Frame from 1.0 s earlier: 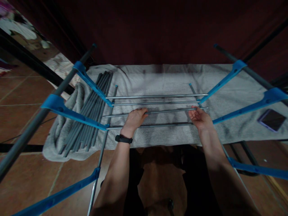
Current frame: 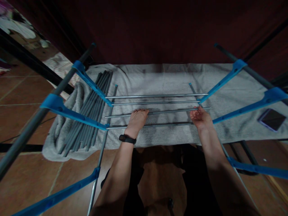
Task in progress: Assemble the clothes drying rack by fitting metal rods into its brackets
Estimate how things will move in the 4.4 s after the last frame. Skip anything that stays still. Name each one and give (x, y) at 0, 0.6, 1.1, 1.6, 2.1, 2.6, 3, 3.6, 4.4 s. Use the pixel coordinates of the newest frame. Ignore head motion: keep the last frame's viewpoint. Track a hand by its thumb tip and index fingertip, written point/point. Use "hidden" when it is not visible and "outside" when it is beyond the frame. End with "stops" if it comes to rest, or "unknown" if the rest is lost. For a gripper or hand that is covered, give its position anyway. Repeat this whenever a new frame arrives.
left hand: (146, 116)/(148, 116) (146, 115)/(150, 115) (147, 114)/(151, 115) (147, 115)/(151, 115) (148, 115)/(153, 115) (148, 115)/(153, 115) (147, 115)/(151, 114) (139, 114)/(143, 113) (141, 114)/(142, 113)

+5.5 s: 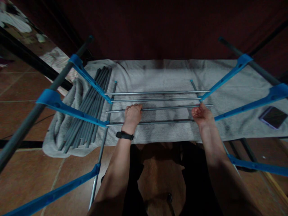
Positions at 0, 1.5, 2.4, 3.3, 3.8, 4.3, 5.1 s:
silver metal rod: (159, 108) (162, 107) (164, 107) (166, 106) (168, 107) (168, 107) (168, 104)
left hand: (141, 111)/(141, 111) (133, 111)/(134, 110) (133, 112)/(133, 110) (131, 112)/(130, 111) (133, 112)/(132, 111) (130, 112)/(129, 110) (123, 107)/(122, 102)

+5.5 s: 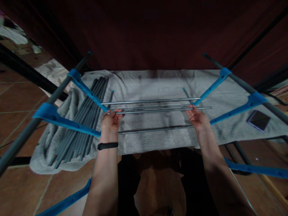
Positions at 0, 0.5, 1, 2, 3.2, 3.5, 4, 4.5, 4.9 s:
silver metal rod: (159, 110) (160, 110) (160, 109) (155, 108) (152, 104) (156, 102) (160, 94) (166, 88) (167, 86)
left hand: (116, 114)/(111, 111) (118, 111)/(117, 109) (120, 110)/(119, 109) (123, 106)/(120, 106) (129, 103)/(127, 105) (127, 101)/(126, 104) (128, 98)/(128, 100) (134, 95)/(131, 98) (134, 94)/(131, 97)
right hand: (193, 108)/(194, 106) (194, 108)/(194, 107) (192, 107)/(192, 105) (190, 109)/(190, 107) (185, 103)/(187, 104) (189, 99)/(191, 103) (197, 84)/(197, 86) (202, 79)/(200, 81) (201, 78)/(200, 81)

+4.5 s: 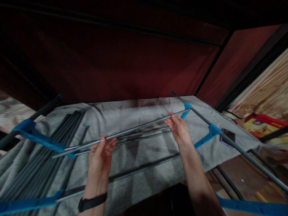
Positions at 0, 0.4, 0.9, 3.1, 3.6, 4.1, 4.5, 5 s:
silver metal rod: (142, 126) (142, 124) (140, 122) (135, 118) stops
left hand: (107, 139)/(105, 140) (107, 137)/(104, 140) (103, 131)/(100, 136) (99, 119)/(103, 122) (97, 131)/(95, 137) (52, 137)/(33, 135) (34, 138)/(39, 133) (42, 137)/(46, 132)
right hand: (172, 115)/(171, 116) (171, 114)/(171, 115) (171, 112)/(172, 114) (170, 121)/(172, 119) (155, 116)/(157, 117) (154, 118)/(158, 118) stops

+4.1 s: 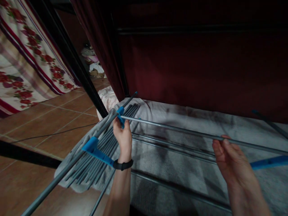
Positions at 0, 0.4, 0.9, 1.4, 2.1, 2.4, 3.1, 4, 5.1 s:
silver metal rod: (189, 132) (190, 131) (190, 131) (191, 132) (192, 132) (192, 132) (190, 131) (186, 127) (186, 127)
left hand: (128, 120)/(120, 115) (122, 118)/(123, 115) (125, 119)/(126, 115) (126, 118)/(127, 117) (126, 118)/(127, 116) (126, 118)/(128, 117) (126, 118)/(128, 116) (157, 131)/(158, 124) (176, 151)/(178, 149)
right hand: (222, 141)/(228, 144) (223, 141)/(229, 145) (225, 142)/(231, 147) (225, 142)/(231, 146) (224, 141)/(229, 141) (218, 141)/(223, 142) (220, 140)/(223, 142) (251, 161)/(245, 158) (257, 173)/(252, 168)

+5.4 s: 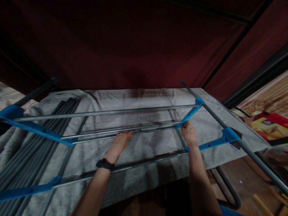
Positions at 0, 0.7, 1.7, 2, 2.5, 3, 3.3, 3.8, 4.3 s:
left hand: (131, 136)/(134, 133) (131, 136)/(135, 133) (131, 137)/(133, 133) (129, 139)/(129, 133) (70, 131)/(75, 137) (53, 132)/(25, 125) (56, 134)/(29, 122) (67, 137)/(57, 132) (55, 142)/(59, 134)
right hand: (183, 126)/(181, 125) (184, 128)/(181, 125) (181, 126)/(182, 124) (180, 126)/(181, 124) (182, 122)/(190, 115) (185, 120)/(194, 110) (185, 121)/(194, 110) (183, 125)/(187, 119) (143, 140)/(138, 139)

